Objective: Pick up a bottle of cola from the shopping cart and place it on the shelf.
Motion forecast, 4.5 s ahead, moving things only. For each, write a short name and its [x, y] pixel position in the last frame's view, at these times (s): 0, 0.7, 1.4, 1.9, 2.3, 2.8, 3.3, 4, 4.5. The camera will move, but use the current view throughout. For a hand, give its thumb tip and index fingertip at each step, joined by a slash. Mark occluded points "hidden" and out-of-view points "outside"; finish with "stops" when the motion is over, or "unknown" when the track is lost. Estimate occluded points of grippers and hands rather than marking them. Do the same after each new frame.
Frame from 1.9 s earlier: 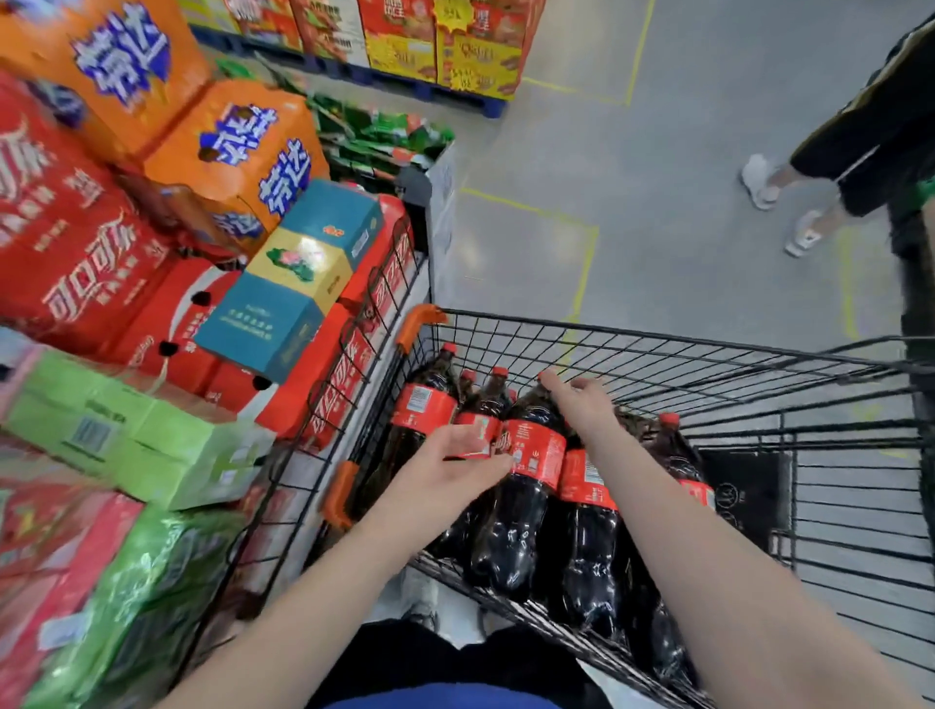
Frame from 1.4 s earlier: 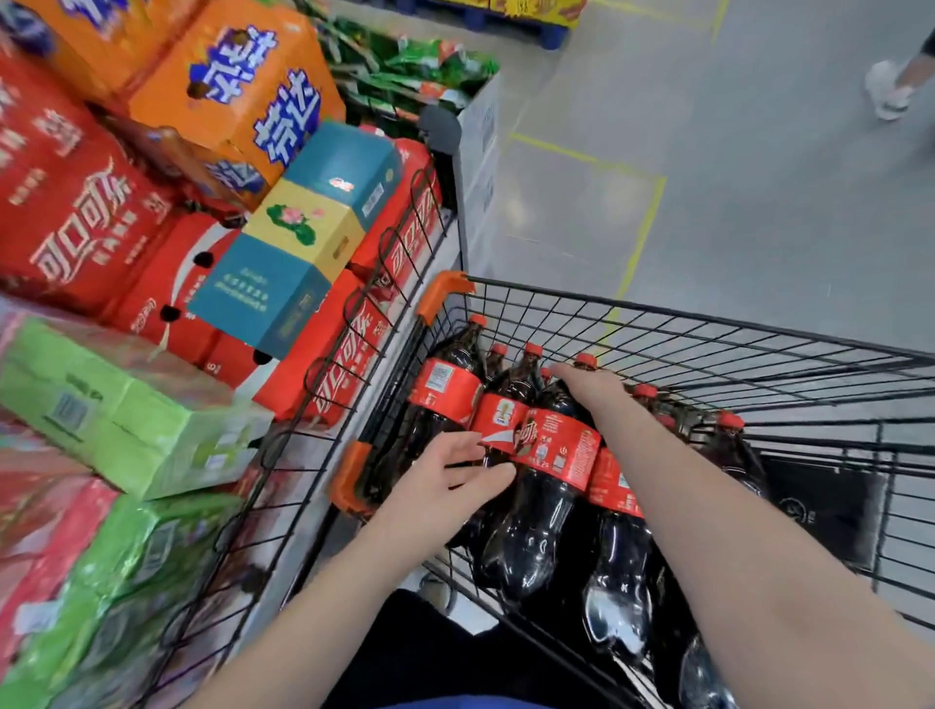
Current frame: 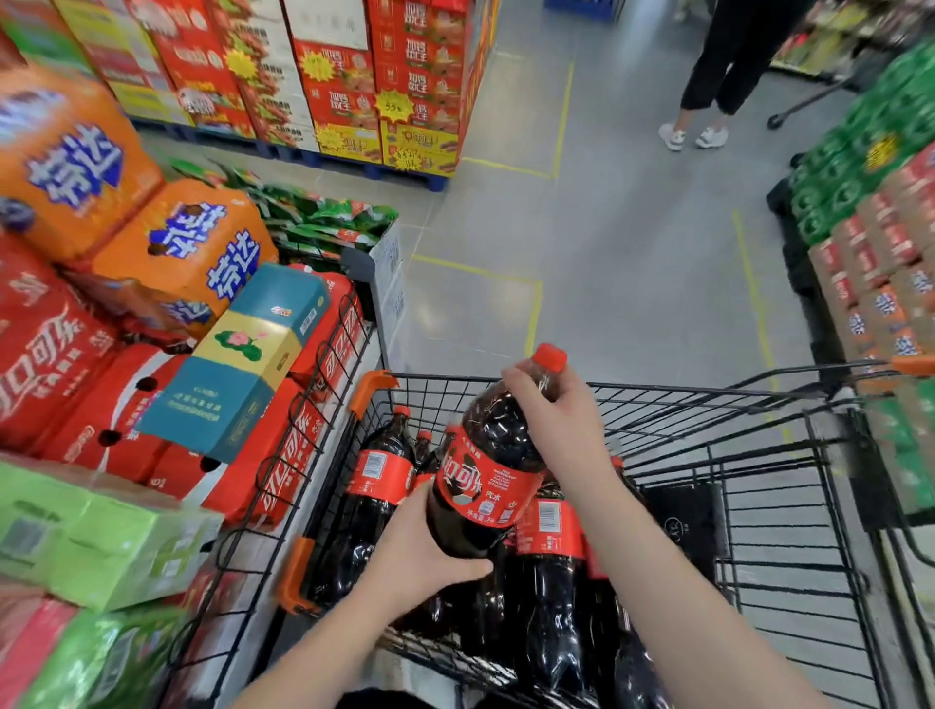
left hand: [495, 572]/[462, 493] [428, 510]/[366, 379] outside unknown
right hand: [505, 371]/[510, 372] [378, 322]/[535, 93] unknown

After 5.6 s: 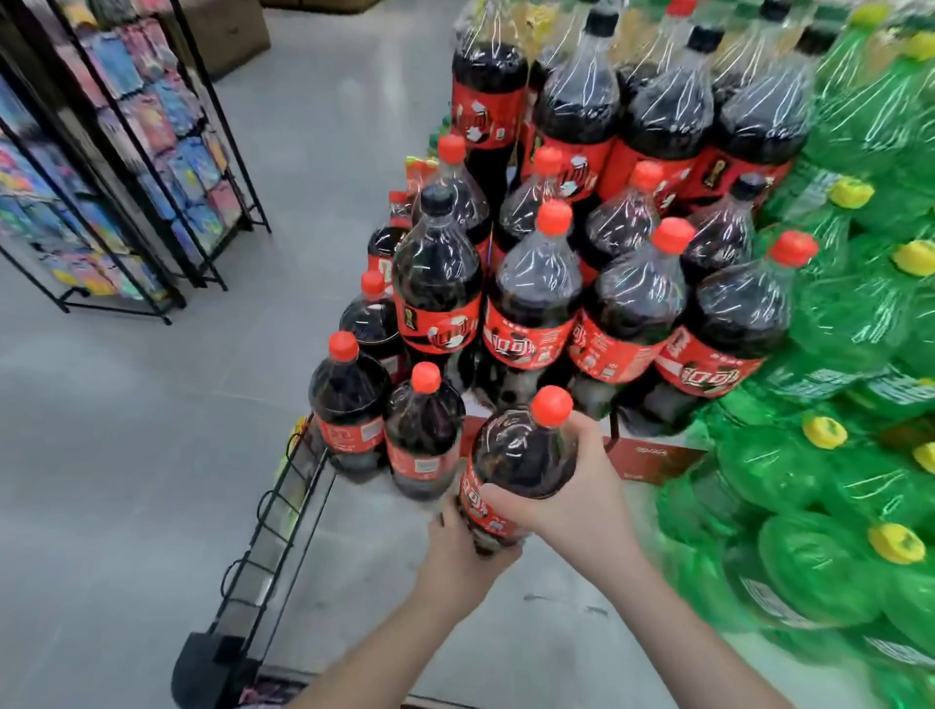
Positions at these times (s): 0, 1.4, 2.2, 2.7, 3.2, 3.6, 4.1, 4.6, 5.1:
large cola bottle with red cap and red label: [511, 471] [498, 440] [498, 436] [506, 437] [465, 622] [465, 622] hidden hidden hidden
left hand: [525, 552]/[465, 488] [514, 490]/[495, 452] [524, 487]/[501, 467] [515, 501]/[521, 500] [517, 526]/[527, 453] unknown
right hand: [482, 501]/[538, 418] [469, 455]/[530, 397] [469, 464]/[526, 395] [480, 464]/[554, 403] [626, 557]/[716, 444] unknown

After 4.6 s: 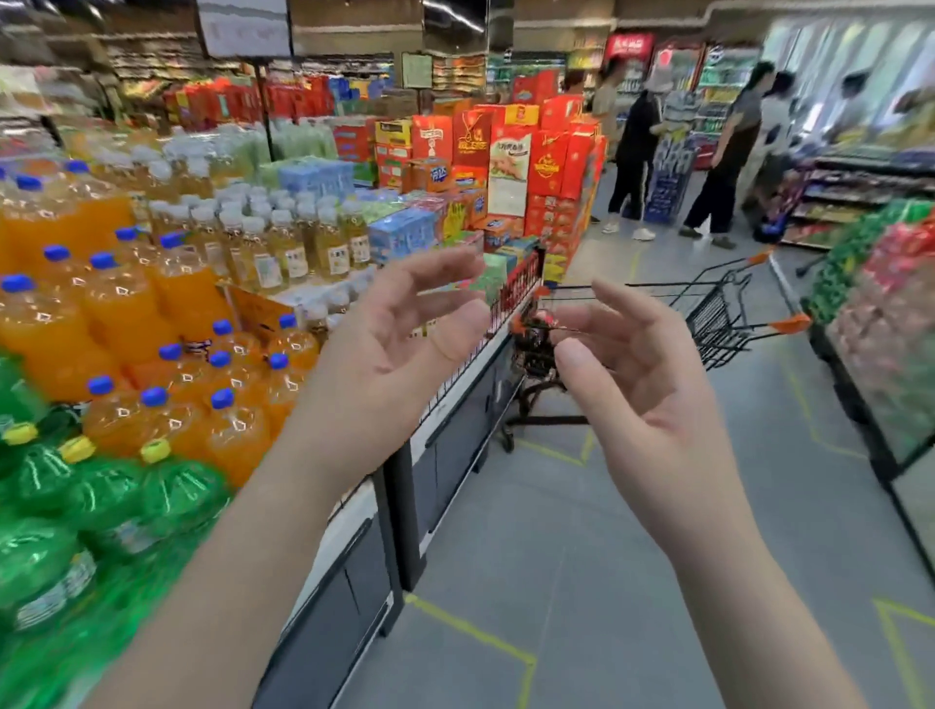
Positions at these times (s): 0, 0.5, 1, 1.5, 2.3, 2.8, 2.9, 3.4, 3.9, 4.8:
left hand: [469, 311]/[469, 263] [508, 218]/[512, 199] [529, 206]/[532, 197] [611, 187]/[613, 182] [641, 179]/[642, 179] [645, 192]/[646, 195] [646, 198]/[647, 199] [643, 223]/[639, 227] [632, 249]/[628, 254] [663, 323]/[643, 329]
right hand: [575, 352]/[593, 286] [547, 232]/[569, 207] [570, 218]/[587, 206] [647, 196]/[659, 190] [673, 188]/[679, 185] [663, 199]/[670, 197] [661, 207]/[669, 206] [639, 288]/[661, 298] [632, 312]/[645, 321] [668, 291]/[670, 296]

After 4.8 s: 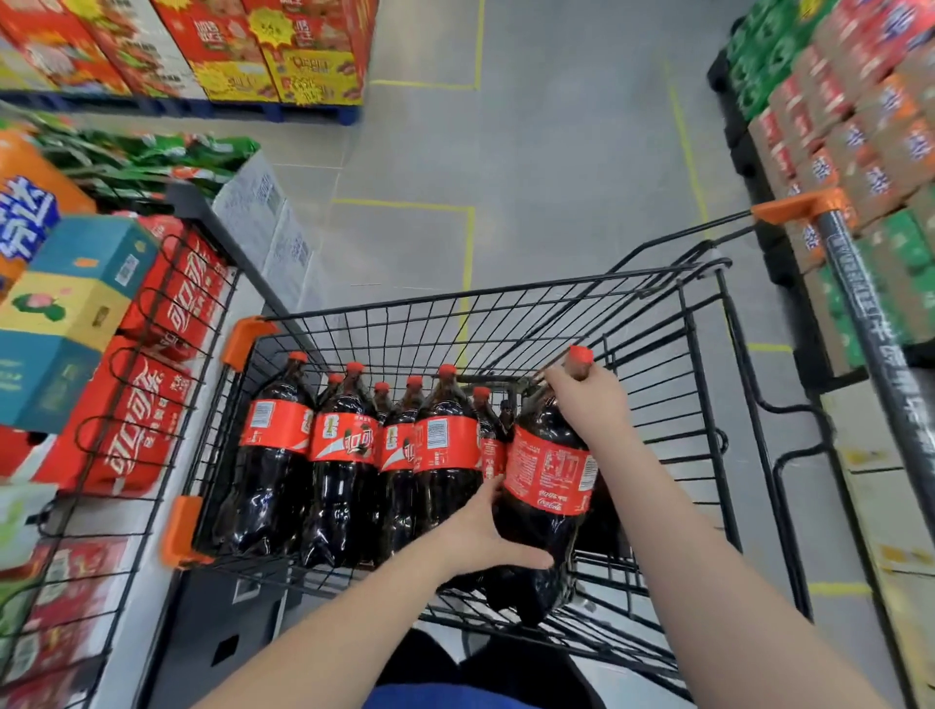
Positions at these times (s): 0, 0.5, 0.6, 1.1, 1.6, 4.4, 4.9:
large cola bottle with red cap and red label: [546, 482] [565, 482] [568, 472] [576, 276] [358, 86] hidden hidden
left hand: [552, 563]/[502, 477] [573, 582]/[537, 481] [574, 570]/[541, 467] [514, 425]/[500, 274] [289, 359]/[115, 77] unknown
right hand: [552, 369]/[558, 392] [603, 376]/[609, 404] [614, 362]/[622, 388] [706, 24]/[672, 59] unknown

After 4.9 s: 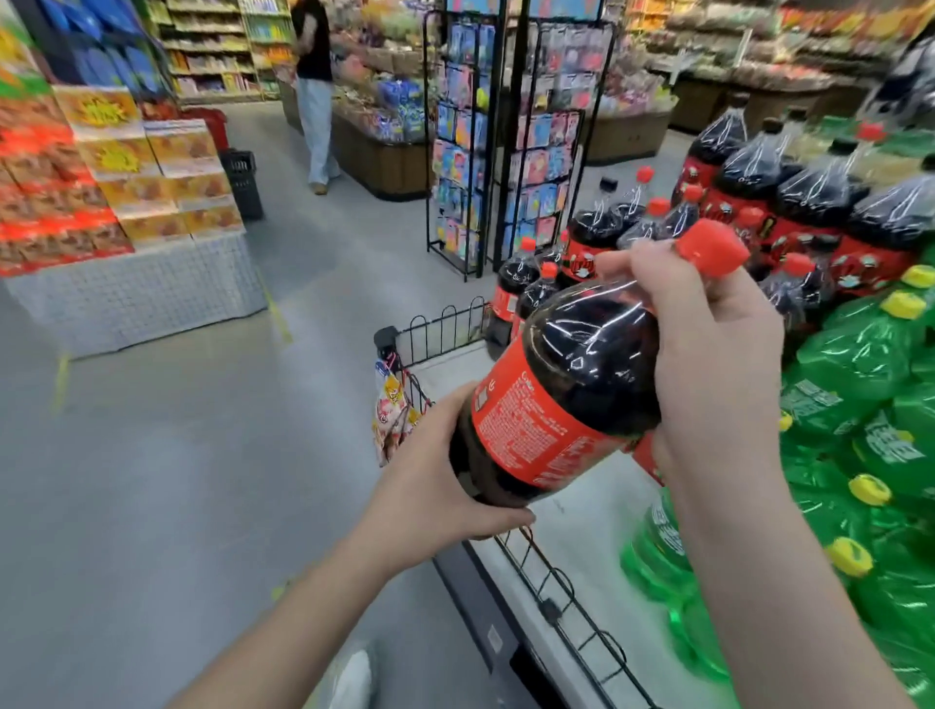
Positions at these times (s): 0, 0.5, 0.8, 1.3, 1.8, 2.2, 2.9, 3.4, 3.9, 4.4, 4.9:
large cola bottle with red cap and red label: [573, 387] [512, 295] [547, 309] [601, 343] [603, 362] [602, 370] [609, 381] [610, 377] [611, 376] [610, 363] [555, 290]
left hand: [529, 518]/[497, 383] [485, 389]/[483, 308] [518, 392]/[524, 315] [578, 412]/[581, 352] [593, 412]/[586, 386] [595, 415]/[601, 407] [605, 420]/[606, 416] [609, 411]/[607, 411] [610, 412]/[605, 418] [590, 372]/[594, 382] [600, 257]/[621, 257]
right hand: [634, 252]/[615, 263] [504, 212]/[527, 205] [552, 242]/[570, 236] [624, 269]/[624, 271] [627, 305]/[629, 304] [617, 323]/[621, 322] [619, 335]/[623, 332] [616, 335]/[627, 331] [615, 331]/[627, 334] [619, 341]/[645, 343] [646, 267]/[669, 260]

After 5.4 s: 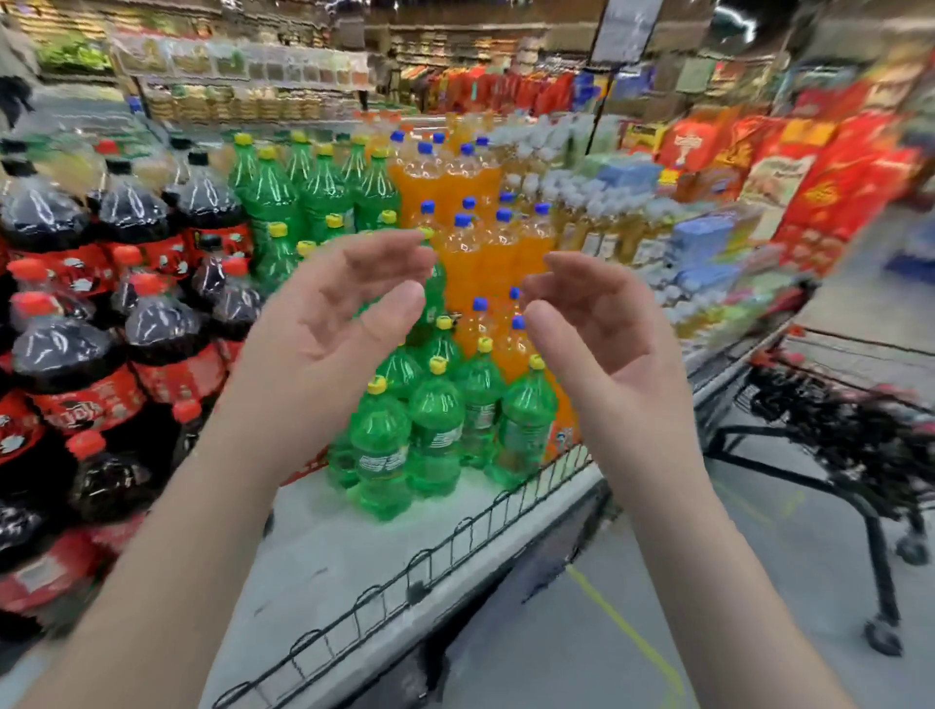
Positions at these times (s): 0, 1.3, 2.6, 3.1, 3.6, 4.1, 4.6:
left hand: [411, 291]/[417, 246] outside outside outside outside outside outside/[933, 305]
right hand: [537, 304]/[552, 261] outside outside outside outside outside [910, 369]/[923, 389]

